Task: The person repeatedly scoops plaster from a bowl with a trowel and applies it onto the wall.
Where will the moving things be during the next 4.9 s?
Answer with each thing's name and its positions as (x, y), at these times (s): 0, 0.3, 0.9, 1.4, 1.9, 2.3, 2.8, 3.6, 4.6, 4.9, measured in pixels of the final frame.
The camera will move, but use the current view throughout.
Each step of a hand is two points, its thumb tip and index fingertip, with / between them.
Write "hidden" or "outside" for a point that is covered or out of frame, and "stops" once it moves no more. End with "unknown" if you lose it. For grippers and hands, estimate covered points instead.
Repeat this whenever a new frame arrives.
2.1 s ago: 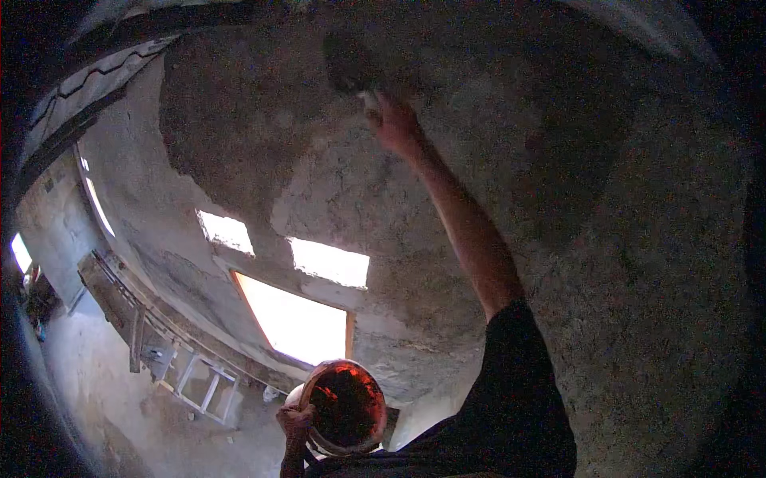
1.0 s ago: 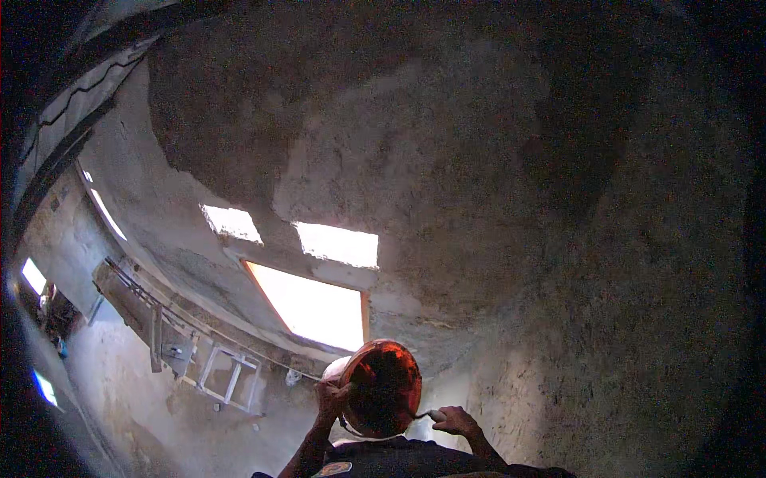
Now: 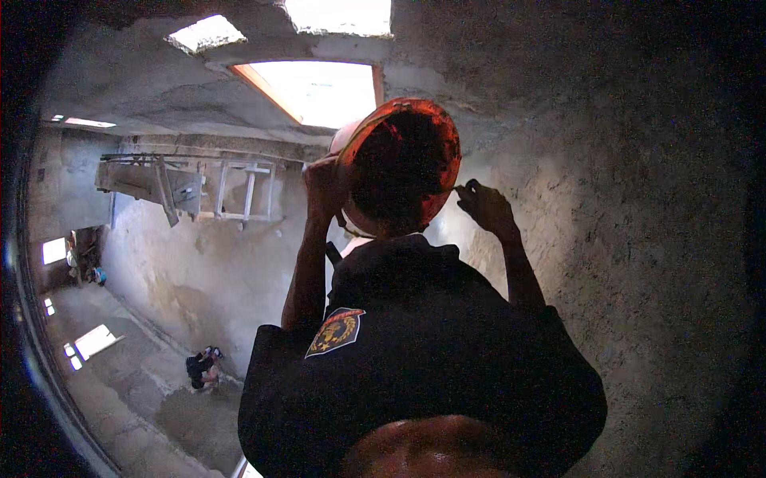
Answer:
orange plaster bucket: (396, 167) (405, 176) (401, 155) (375, 125) (375, 181) (387, 187) (365, 194) stops
pointed metal trowel: (456, 189) (425, 191) (406, 184) (403, 171) (438, 115) (507, 26) hidden hidden hidden hidden
left hand: (359, 162)/(347, 167) (357, 169)/(349, 167) (338, 155)/(324, 151) (311, 150)/(297, 158) (336, 182)/(334, 180) (345, 177)/(344, 193) (323, 189)/(323, 207) (325, 192)/(323, 208) (329, 192)/(328, 204) (327, 191)/(324, 199)
right hand: (460, 202)/(468, 190) (451, 200)/(448, 189) (422, 189)/(421, 182) (444, 197)/(450, 210) (453, 177)/(441, 177) (511, 92)/(488, 99) unknown

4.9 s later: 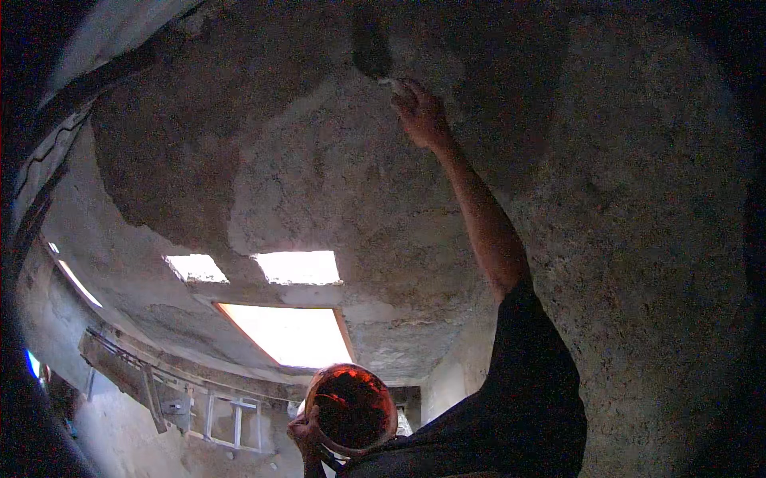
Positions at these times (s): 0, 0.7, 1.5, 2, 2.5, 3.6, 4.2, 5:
pointed metal trowel: (373, 54) (395, 43) (444, 53) (428, 90) (457, 46) (392, 75) (385, 70) (459, 48)
right hand: (396, 98)/(407, 79) (416, 88)/(430, 72) (450, 94)/(463, 81) (461, 125)/(471, 113) (459, 87)/(472, 66) (421, 112)/(427, 96) (416, 104)/(428, 87) (468, 90)/(479, 84)

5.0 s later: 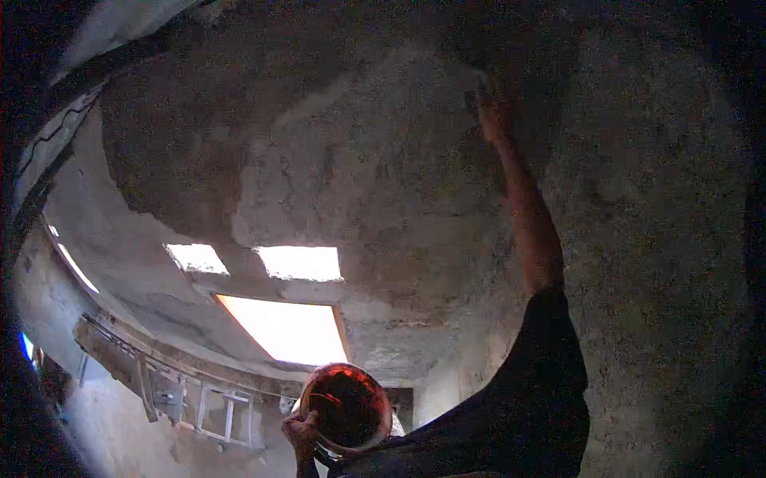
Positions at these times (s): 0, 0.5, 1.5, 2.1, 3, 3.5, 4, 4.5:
orange plaster bucket: (343, 407) (350, 402) (355, 387) (369, 378) (362, 378) (358, 378) (359, 385) (336, 362)
pointed metal trowel: (472, 53) (350, 158) (399, 401) (365, 383) (361, 394) (385, 398) (376, 412) (373, 394)
left hand: (316, 413)/(309, 415) (319, 407)/(315, 405) (319, 393)/(313, 398) (333, 390)/(326, 396) (317, 376)/(302, 381) (300, 374)/(296, 381) (309, 374)/(300, 381) (291, 365)/(283, 377)
right hand: (479, 94)/(490, 89) (392, 206)/(402, 192) (406, 402)/(415, 411) (370, 396)/(366, 377) (374, 406)/(370, 405) (414, 397)/(409, 398) (406, 415)/(401, 417) (429, 406)/(423, 406)

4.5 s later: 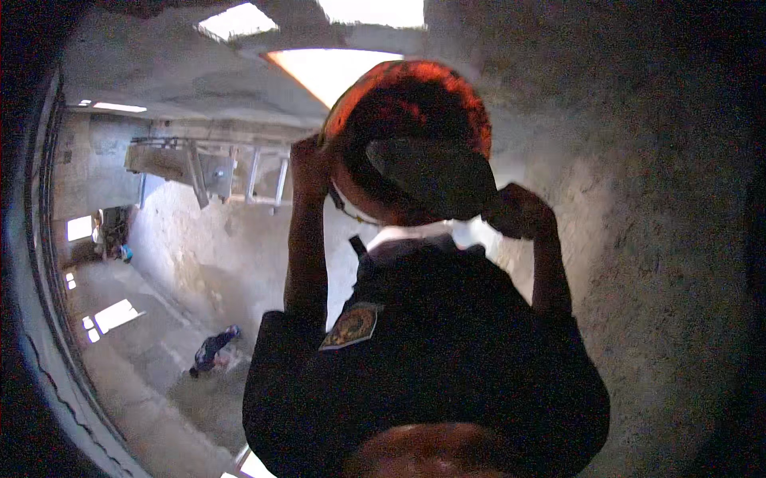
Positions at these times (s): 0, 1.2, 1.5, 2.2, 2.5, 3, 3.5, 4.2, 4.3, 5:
orange plaster bucket: (406, 131) (407, 177) (403, 181) (399, 182) stops
left hand: (346, 131)/(335, 145) (365, 178)/(358, 182) (363, 178)/(358, 182) (362, 182)/(356, 183) (365, 182)/(359, 182) (362, 181)/(357, 183) (363, 182)/(358, 188) stops

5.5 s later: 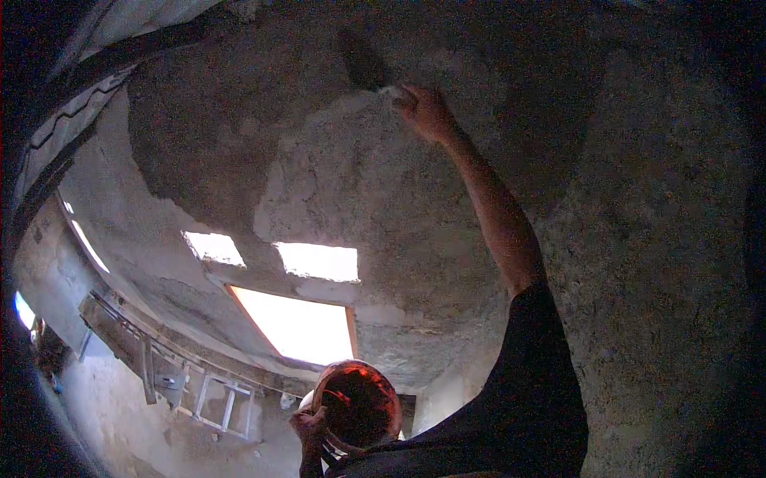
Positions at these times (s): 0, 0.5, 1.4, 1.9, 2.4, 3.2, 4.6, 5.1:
orange plaster bucket: (354, 407) (351, 409) (352, 408) (355, 407) (358, 406) (356, 405) (361, 397) (374, 392)
pointed metal trowel: (366, 67) (465, 58) (437, 107) (445, 77) (470, 55) (405, 61) (408, 363) (421, 405)
left hand: (321, 408)/(318, 413) (319, 411)/(314, 413) (322, 408)/(317, 411) (324, 409)/(320, 413) (328, 411)/(321, 410) (329, 408)/(325, 406) (328, 397)/(322, 401) (339, 389)/(332, 393)
right hand: (396, 102)/(406, 82) (456, 107)/(469, 92) (448, 153)/(459, 139) (449, 117)/(461, 102) (458, 89)/(475, 80) (414, 99)/(426, 81) (436, 389)/(444, 375) (426, 415)/(421, 405)

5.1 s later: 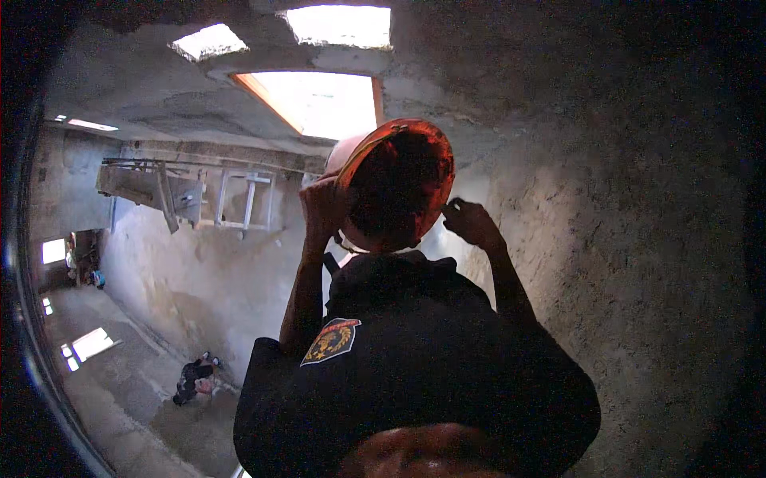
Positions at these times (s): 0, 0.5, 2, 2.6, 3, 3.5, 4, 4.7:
orange plaster bucket: (393, 185) (394, 185) (350, 180) (366, 189) (357, 199) (360, 203) stops
pointed metal trowel: (445, 208) hidden (423, 108) hidden hidden hidden hidden hidden
left hand: (350, 180)/(341, 184) (357, 185)/(357, 174) (310, 188)/(302, 175) (333, 200)/(325, 191) (328, 209)/(321, 199) (328, 214)/(323, 206) stops
right hand: (448, 222)/(446, 208) (416, 198)/(417, 189) (452, 162)/(429, 165) outside unknown

